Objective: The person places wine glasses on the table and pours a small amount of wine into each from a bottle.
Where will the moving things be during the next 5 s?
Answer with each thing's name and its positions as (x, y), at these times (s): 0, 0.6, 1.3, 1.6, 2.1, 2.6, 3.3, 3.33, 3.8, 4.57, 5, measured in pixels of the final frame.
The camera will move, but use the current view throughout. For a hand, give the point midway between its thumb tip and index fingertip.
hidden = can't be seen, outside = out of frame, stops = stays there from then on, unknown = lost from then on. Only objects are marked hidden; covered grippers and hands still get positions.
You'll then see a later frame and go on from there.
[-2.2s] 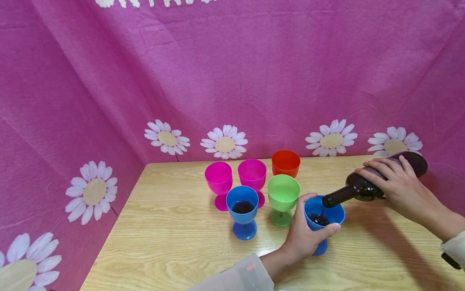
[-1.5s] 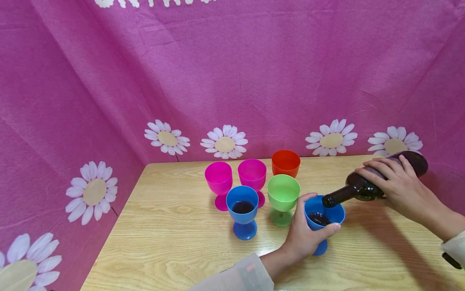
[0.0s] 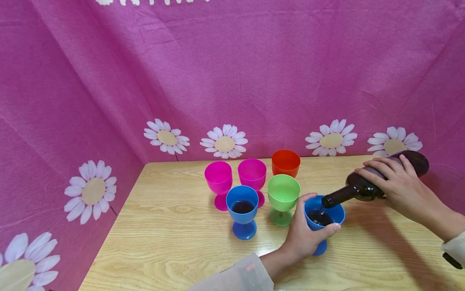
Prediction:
dark green glass wine bottle: (380, 178) (375, 184) (364, 188) (357, 184) (354, 180) (351, 179) (345, 178) stops
right hand: (360, 182) (357, 186) (353, 184) (348, 180) (347, 176) (344, 172) stops

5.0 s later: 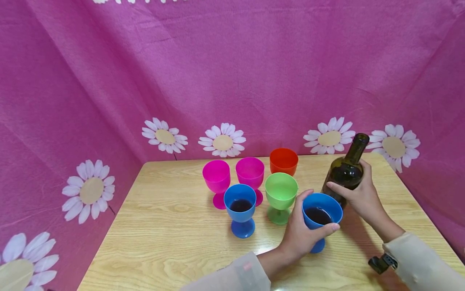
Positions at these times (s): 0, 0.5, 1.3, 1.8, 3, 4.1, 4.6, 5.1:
left hand: (322, 201) (322, 200) (325, 197) (305, 178) (290, 177) (285, 180) stops

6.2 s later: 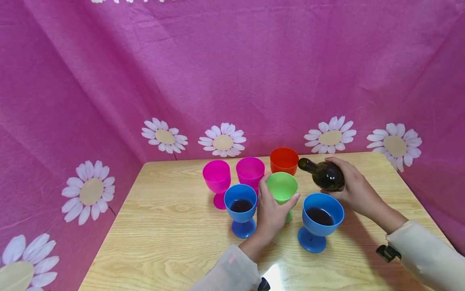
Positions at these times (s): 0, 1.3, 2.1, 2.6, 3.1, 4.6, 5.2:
dark green glass wine bottle: (329, 176) (339, 174) (343, 171) (344, 170) hidden (347, 169) (347, 169)

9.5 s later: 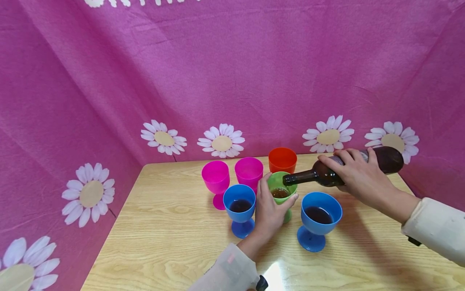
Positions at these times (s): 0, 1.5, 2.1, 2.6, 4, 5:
dark green glass wine bottle: (346, 168) (346, 167) (346, 167) (346, 167) (341, 179) (336, 173)

